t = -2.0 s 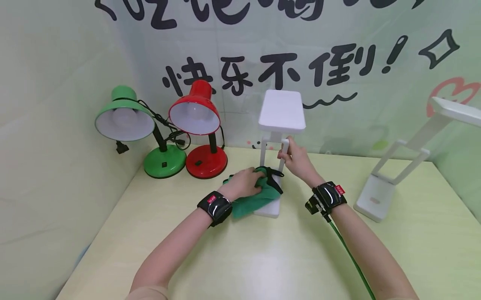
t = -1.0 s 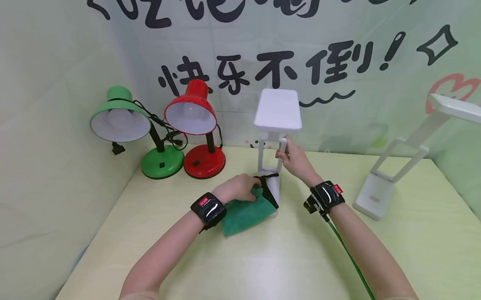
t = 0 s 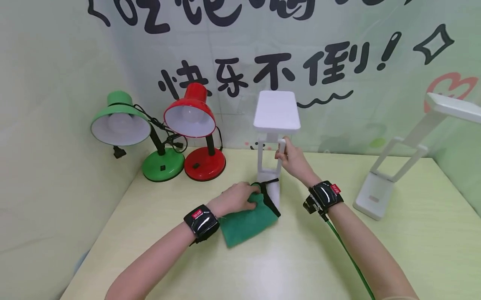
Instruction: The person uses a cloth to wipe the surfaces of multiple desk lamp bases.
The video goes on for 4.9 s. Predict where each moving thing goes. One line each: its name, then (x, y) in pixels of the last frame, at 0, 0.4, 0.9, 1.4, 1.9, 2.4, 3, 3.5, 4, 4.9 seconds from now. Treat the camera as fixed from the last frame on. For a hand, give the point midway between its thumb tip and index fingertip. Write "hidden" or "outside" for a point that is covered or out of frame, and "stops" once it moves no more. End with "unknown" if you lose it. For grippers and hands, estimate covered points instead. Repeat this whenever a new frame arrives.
green cloth with black trim: (250, 220) (250, 207) (253, 226) (253, 229) (260, 230) (260, 222) (255, 220) (254, 207) (253, 204) (254, 209)
left hand: (254, 198) (255, 188) (259, 209) (259, 211) (265, 214) (266, 201) (262, 200) (259, 190) (259, 186) (259, 191)

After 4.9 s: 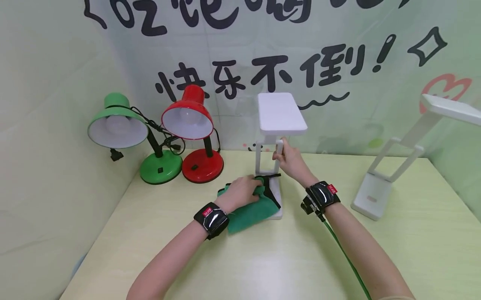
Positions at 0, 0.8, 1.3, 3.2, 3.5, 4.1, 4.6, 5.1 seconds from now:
green cloth with black trim: (253, 211) (251, 230) (249, 227) (267, 219) (262, 219) (264, 218) (272, 200) (271, 202)
white folding desk lamp: (270, 145) (269, 145) (291, 139) (343, 132) stops
red desk lamp: (194, 134) (194, 134) (194, 134) (194, 134) (195, 134) (209, 137) (244, 146) (271, 157)
left hand: (257, 192) (260, 211) (257, 206) unknown
right hand: (272, 153) (273, 153) (292, 147) (269, 199) (258, 211) (263, 206) (276, 189) (273, 190)

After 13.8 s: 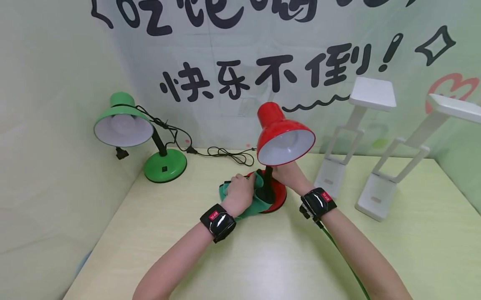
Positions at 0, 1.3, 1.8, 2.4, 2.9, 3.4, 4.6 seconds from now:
green cloth with black trim: (254, 201) (253, 197) (265, 213) (259, 200) (259, 199) (259, 199) (260, 194)
green desk lamp: (138, 137) (138, 137) (138, 137) (138, 137) (138, 136) (144, 136) (226, 164)
left hand: (247, 181) (246, 185) (269, 193) (157, 145) (156, 139) (182, 142) (249, 161)

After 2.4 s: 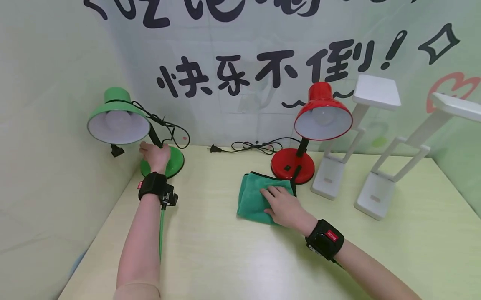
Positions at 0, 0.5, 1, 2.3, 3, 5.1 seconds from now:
green desk lamp: (132, 133) (134, 133) (140, 133) (226, 162) (228, 163) hidden
left hand: (153, 142) (153, 136) (179, 139) (249, 159) (248, 173) unknown
right hand: (260, 199) (260, 199) (260, 199) (267, 185) (254, 192) (258, 186)

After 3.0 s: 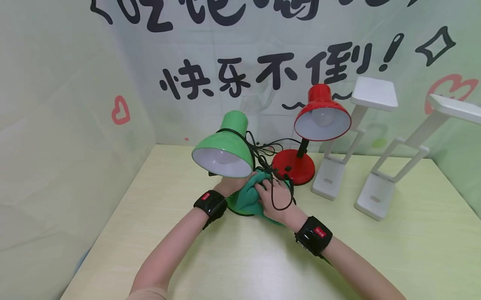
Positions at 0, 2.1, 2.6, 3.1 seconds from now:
green cloth with black trim: (253, 195) (255, 193) (262, 189) (262, 195)
right hand: (255, 192) (258, 187) (252, 195) (251, 202)

